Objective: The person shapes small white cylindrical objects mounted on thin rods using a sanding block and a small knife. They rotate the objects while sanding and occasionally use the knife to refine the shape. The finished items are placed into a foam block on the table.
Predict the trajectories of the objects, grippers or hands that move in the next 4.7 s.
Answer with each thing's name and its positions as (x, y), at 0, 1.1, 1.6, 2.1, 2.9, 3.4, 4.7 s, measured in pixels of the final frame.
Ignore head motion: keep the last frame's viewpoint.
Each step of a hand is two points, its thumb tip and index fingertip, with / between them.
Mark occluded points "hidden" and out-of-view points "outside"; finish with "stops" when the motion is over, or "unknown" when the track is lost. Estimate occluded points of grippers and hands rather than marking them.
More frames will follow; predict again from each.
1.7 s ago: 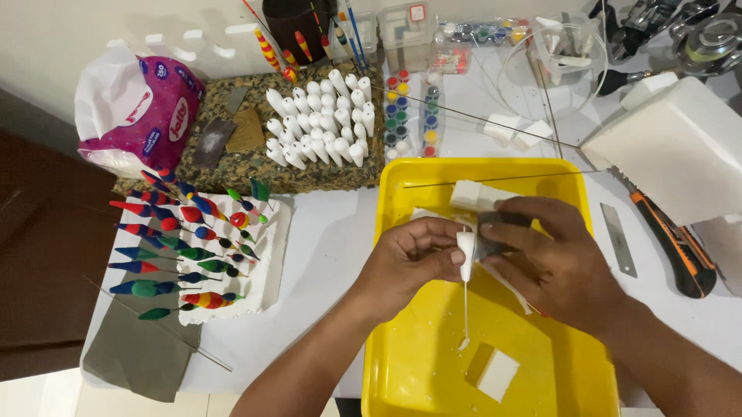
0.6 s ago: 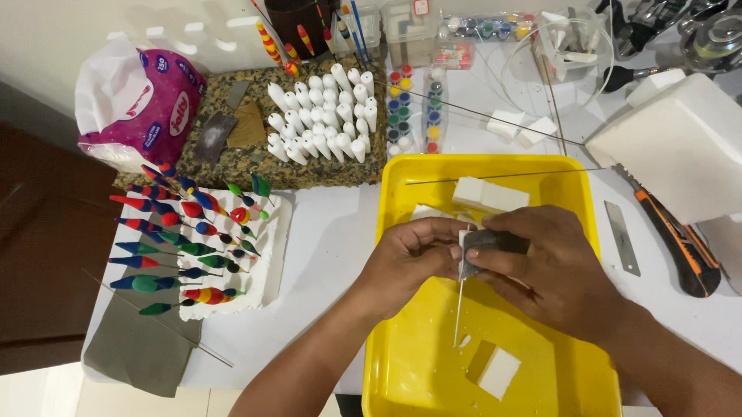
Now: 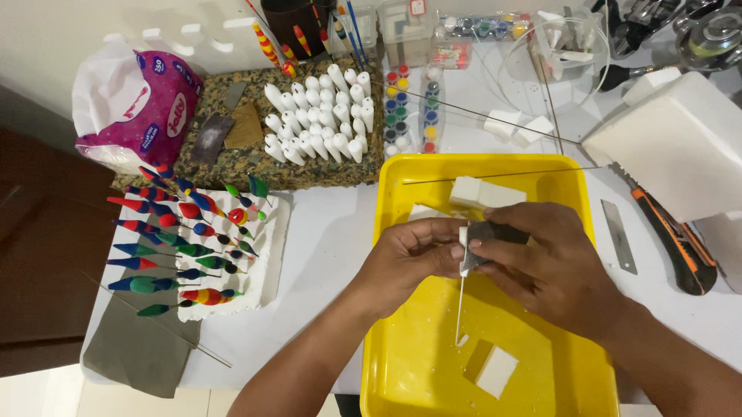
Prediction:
white foam float on a thin rod: (464, 248) (465, 250) (464, 250) (464, 249) (474, 265) (479, 258) (469, 252)
dark gray sandpaper piece: (489, 243) (511, 219) (515, 221) (495, 244) (525, 219) (512, 238) (515, 219)
left hand: (459, 254)/(466, 228) (458, 252)/(468, 226) (456, 249)/(466, 223) (459, 254)/(468, 226) (468, 272)/(477, 251) (467, 268)/(473, 244) (460, 255)/(466, 231)
right hand: (484, 268)/(478, 245) (493, 247)/(494, 220) (502, 238)/(507, 211) (489, 263)/(490, 237) (515, 238)/(526, 210) (495, 262)/(496, 248) (497, 246)/(498, 221)

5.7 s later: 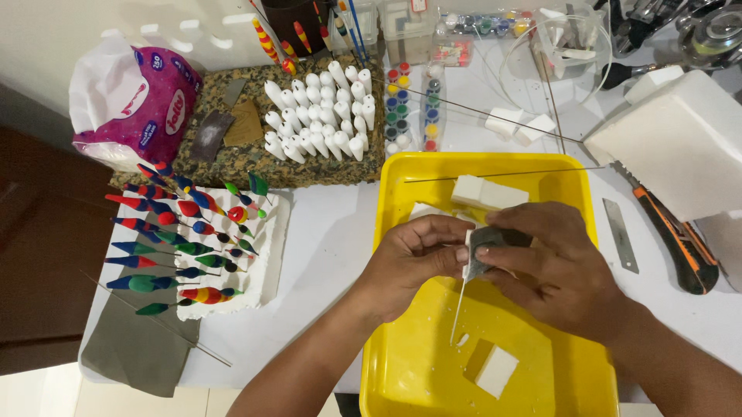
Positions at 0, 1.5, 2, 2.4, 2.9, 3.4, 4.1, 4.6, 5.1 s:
dark gray sandpaper piece: (494, 248) (521, 219) (497, 246) (494, 246) (510, 225) (523, 213) (520, 219) (495, 244) (519, 218)
right hand: (490, 270)/(486, 249) (511, 235)/(517, 207) (491, 260)/(501, 236) (489, 266)/(492, 243) (489, 260)/(493, 235) (512, 232)/(521, 199) (511, 232)/(522, 203) (485, 269)/(484, 246) (498, 248)/(500, 219)

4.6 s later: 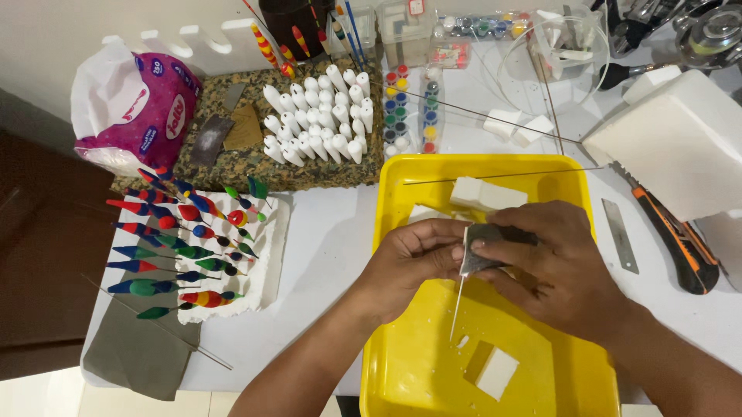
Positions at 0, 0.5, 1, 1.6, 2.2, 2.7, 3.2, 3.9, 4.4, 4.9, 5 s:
white foam float on a thin rod: (465, 248) (468, 248) (468, 247) (469, 268) (477, 258) (470, 258) (465, 259) (455, 248) (443, 226) (444, 214) (449, 215)
dark gray sandpaper piece: (492, 246) (516, 218) (532, 208) (514, 234) (510, 241) (496, 262) (491, 256) (510, 233) (477, 309) stops
left hand: (459, 253)/(468, 229) (459, 251)/(474, 231) (462, 263)/(473, 230) (469, 273)/(469, 255) (469, 277)/(467, 252) (461, 260)/(462, 239) (462, 258)/(465, 241) (452, 249)/(460, 216) (437, 226)/(444, 203) (432, 224)/(448, 194) (435, 236)/(452, 197)
right hand: (482, 270)/(481, 247) (495, 249)/(497, 220) (519, 227)/(540, 176) (505, 261)/(512, 208) (493, 269)/(498, 252) (484, 283)/(486, 270) (480, 276)/(480, 263) (502, 244)/(511, 197) (509, 242)/(501, 240) (527, 257)/(517, 258) (530, 238)/(511, 235)

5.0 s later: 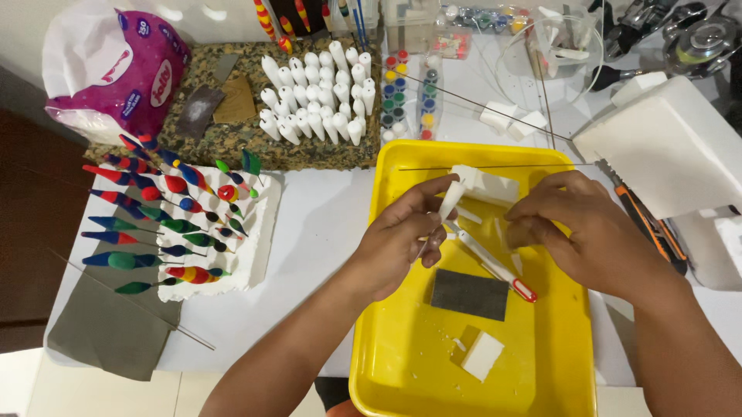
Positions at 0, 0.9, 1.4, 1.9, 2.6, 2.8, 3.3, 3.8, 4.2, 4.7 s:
white foam float on a thin rod: (450, 199) (460, 202) (473, 213) (475, 222) (469, 221) (462, 229) (463, 223) (465, 218) stops
brown sandpaper piece: hidden (520, 219) (518, 197) (504, 194) (502, 195) (496, 207) (481, 226) (477, 226) (505, 198) (505, 201)
left hand: (435, 219)/(453, 181) (445, 227)/(464, 199) (454, 227)/(472, 210) (465, 242)/(476, 206) (451, 247)/(472, 213) (452, 252)/(450, 244) (446, 248)/(448, 240) (442, 246)/(446, 240) (451, 232)/(469, 206) (450, 239)/(466, 217)
right hand: (526, 225)/(507, 222) (507, 222)/(517, 201) (501, 204)/(496, 192) (500, 207)/(490, 183) (498, 206)/(471, 192) (494, 216)/(455, 213) (487, 234)/(451, 218) (493, 235)/(452, 219) (497, 214)/(476, 194) (490, 214)/(472, 199)

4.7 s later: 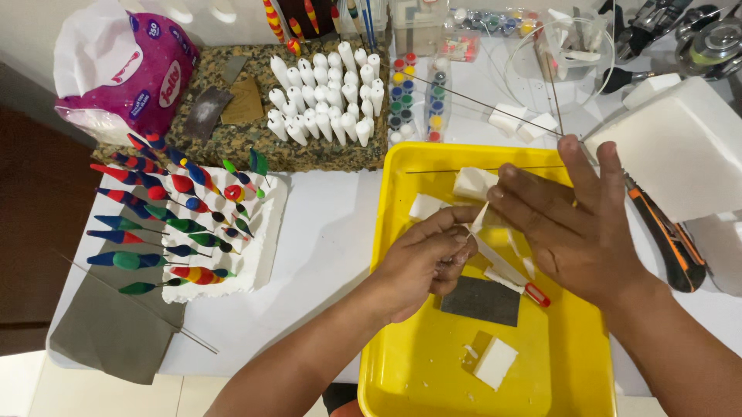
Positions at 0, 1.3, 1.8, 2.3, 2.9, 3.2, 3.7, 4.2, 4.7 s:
brown sandpaper piece: (521, 202) (516, 203) (520, 203) (522, 205) (525, 201) (520, 208) (529, 201) (521, 208) (495, 227)
left hand: (463, 242)/(479, 219) (461, 234)/(473, 215) (459, 235)/(477, 219) (458, 243)/(473, 227) (460, 239)/(482, 228) (462, 238)/(485, 231) (461, 248)/(480, 235) (461, 251)/(457, 250) (460, 254)/(450, 260)
right hand: (504, 215)/(485, 200) (502, 219)/(473, 208) (477, 233)/(471, 215) (511, 226)/(476, 222) (518, 223)/(490, 229) (522, 223)/(494, 233) (523, 231)/(499, 239) (518, 236)/(491, 247) (507, 250)/(486, 260)

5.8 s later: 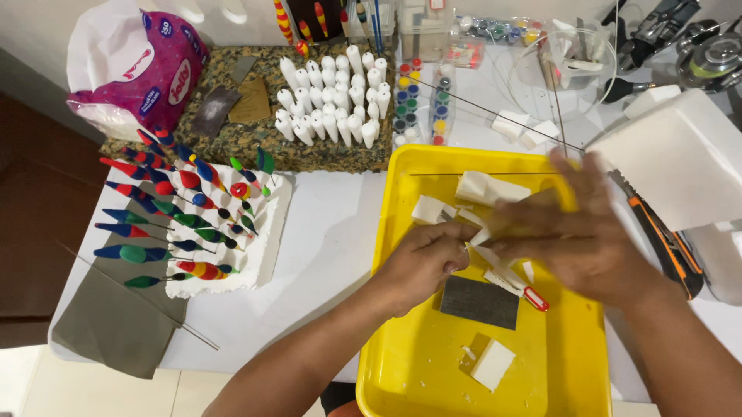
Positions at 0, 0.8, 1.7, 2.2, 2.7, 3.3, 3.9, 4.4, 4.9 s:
brown sandpaper piece: (523, 214) (530, 208) (529, 208) (516, 215) (498, 230) (512, 219) (515, 214) (495, 229) (514, 217)
left hand: (461, 254)/(489, 248) (456, 254)/(476, 238) (453, 251)/(477, 250) (453, 252)/(449, 261) (457, 249)/(451, 260) (453, 249)/(457, 258) (454, 250)/(466, 246) (451, 245)/(475, 237) (445, 244)/(477, 221)
right hand: (519, 237)/(497, 244) (517, 236)/(494, 251) (527, 228)/(498, 242) (518, 245)/(487, 257) (495, 249)/(477, 256) (508, 245)/(488, 258) (514, 241)/(490, 258) (496, 253)/(480, 258) (515, 227)/(490, 244)

